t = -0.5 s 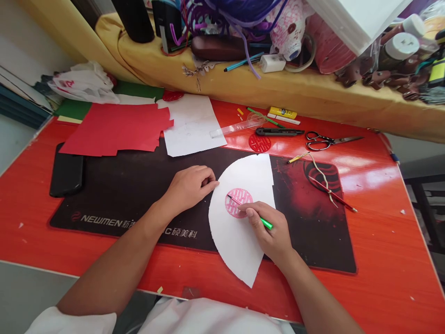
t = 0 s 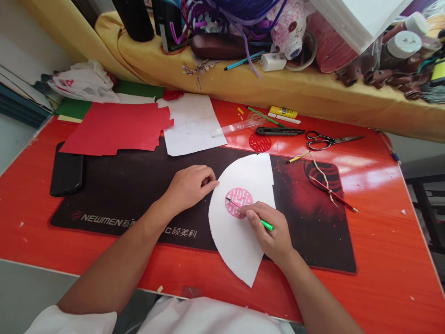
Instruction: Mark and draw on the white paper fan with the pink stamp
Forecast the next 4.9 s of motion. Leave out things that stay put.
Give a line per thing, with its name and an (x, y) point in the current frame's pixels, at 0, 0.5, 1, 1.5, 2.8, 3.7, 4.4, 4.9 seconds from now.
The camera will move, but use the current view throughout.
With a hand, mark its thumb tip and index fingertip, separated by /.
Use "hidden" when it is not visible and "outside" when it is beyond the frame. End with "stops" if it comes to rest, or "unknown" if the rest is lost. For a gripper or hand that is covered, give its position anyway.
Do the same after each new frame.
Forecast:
right hand: (248, 210)/(235, 216) (249, 212)/(237, 219) (249, 213)/(238, 222) (252, 213)/(239, 222) (249, 210)/(238, 217) (254, 212)/(240, 222) stops

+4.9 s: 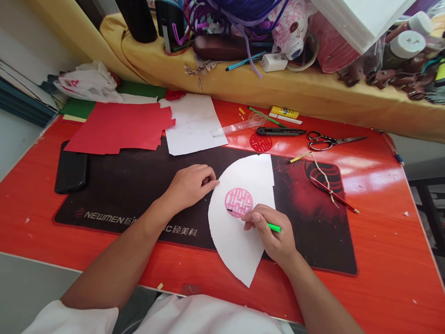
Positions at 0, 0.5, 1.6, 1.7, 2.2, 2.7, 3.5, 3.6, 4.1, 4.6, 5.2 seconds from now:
white paper fan with pink stamp: (238, 217) (239, 217) (220, 207) (221, 201) (232, 194) stops
pink marker with green cap: (254, 220) (263, 216) (297, 210) (304, 204) (329, 186) (338, 190) (313, 182) (314, 182) (316, 182) (314, 185) (308, 183)
left hand: (217, 181)/(210, 184) (216, 178)/(216, 184) (208, 173)/(218, 170) (210, 167)/(220, 165) (215, 155)/(225, 153) (192, 157)/(196, 160) (193, 157)/(188, 164) (193, 158)/(185, 164) (191, 154)/(190, 165) (192, 155)/(193, 164) (197, 159)/(199, 164)
right hand: (254, 213)/(241, 224) (268, 208)/(250, 218) (316, 194)/(292, 208) (324, 190)/(298, 203) (353, 171)/(322, 181) (384, 174)/(337, 184) (334, 168)/(305, 179) (334, 168)/(306, 179) (339, 168)/(308, 180) (336, 171)/(307, 181) (329, 168)/(302, 178)

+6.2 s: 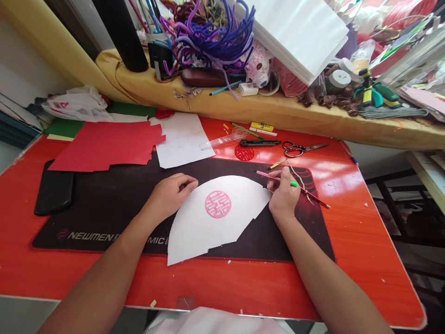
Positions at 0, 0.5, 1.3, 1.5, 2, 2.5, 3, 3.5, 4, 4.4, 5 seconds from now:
pink marker with green cap: (275, 178) (270, 178) (276, 187) (264, 208) (256, 210) (255, 209) (277, 190) (262, 164) stops
yellow marker: (277, 164) (277, 164) (277, 164) (277, 164) (277, 164) (277, 164) (277, 164) (277, 164) (272, 165) (328, 184) (267, 206)
right hand: (287, 165)/(270, 176) (281, 165)/(265, 176) (287, 179)/(270, 185) (269, 205)/(256, 206) (261, 206)/(248, 210) (258, 205)/(246, 210) (281, 184)/(268, 187) (278, 152)/(275, 149) (280, 164)/(277, 168) (321, 165)/(326, 176) (278, 191)/(267, 201)

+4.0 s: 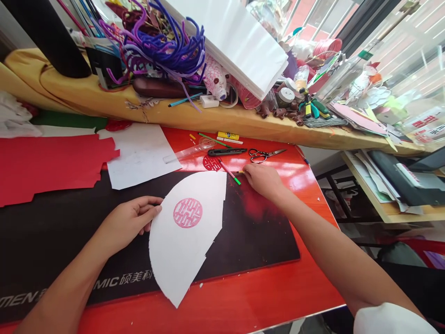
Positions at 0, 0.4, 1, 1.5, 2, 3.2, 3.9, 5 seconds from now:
yellow marker: (240, 173) (285, 188) (234, 217) (230, 208) (233, 213) (221, 208) stops
right hand: (247, 171)/(245, 175) (278, 171)/(283, 180) (243, 201)/(235, 212) (229, 207)/(231, 209) (234, 202)/(232, 215) (220, 207)/(213, 207) (217, 209)/(211, 209) (220, 207)/(214, 207)

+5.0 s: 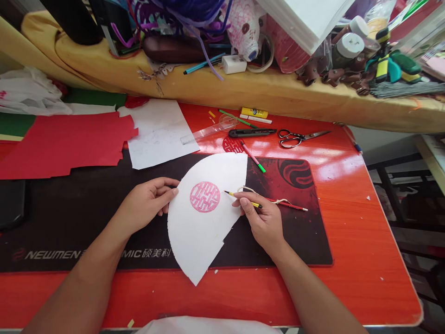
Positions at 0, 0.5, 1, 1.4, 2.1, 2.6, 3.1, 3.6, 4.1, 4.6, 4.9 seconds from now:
yellow marker: (243, 199) (241, 200) (245, 198) (243, 198) (251, 196) (246, 196) (251, 195) (250, 195) (255, 194) stops
right hand: (240, 198)/(232, 196) (238, 200)/(230, 197) (242, 197)/(234, 195) (240, 198)/(233, 195) (249, 194)/(241, 192) (243, 196)/(235, 193) (248, 194)/(241, 192) (247, 194)/(240, 192) (253, 191)/(245, 190) stops

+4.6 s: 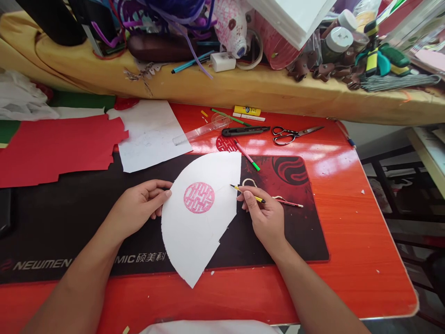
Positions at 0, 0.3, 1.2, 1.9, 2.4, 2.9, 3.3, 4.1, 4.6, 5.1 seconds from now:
white paper fan with pink stamp: (200, 211) (200, 210) (199, 211) (200, 210) (197, 205) (204, 196) stops
yellow marker: (248, 193) (250, 193) (251, 192) (254, 192) (245, 204) (224, 225) (220, 217) (219, 214) stops
left hand: (176, 193)/(173, 190) (176, 193)/(173, 190) (176, 193)/(173, 190) (175, 192)/(173, 188) (167, 180)/(174, 175) (180, 169)/(189, 164) stops
right hand: (245, 191)/(238, 189) (247, 189)/(239, 189) (249, 188)/(242, 187) (254, 188)/(245, 188) (250, 202)/(238, 199) (223, 224)/(213, 222) (221, 217)/(211, 215) (218, 216)/(209, 212) stops

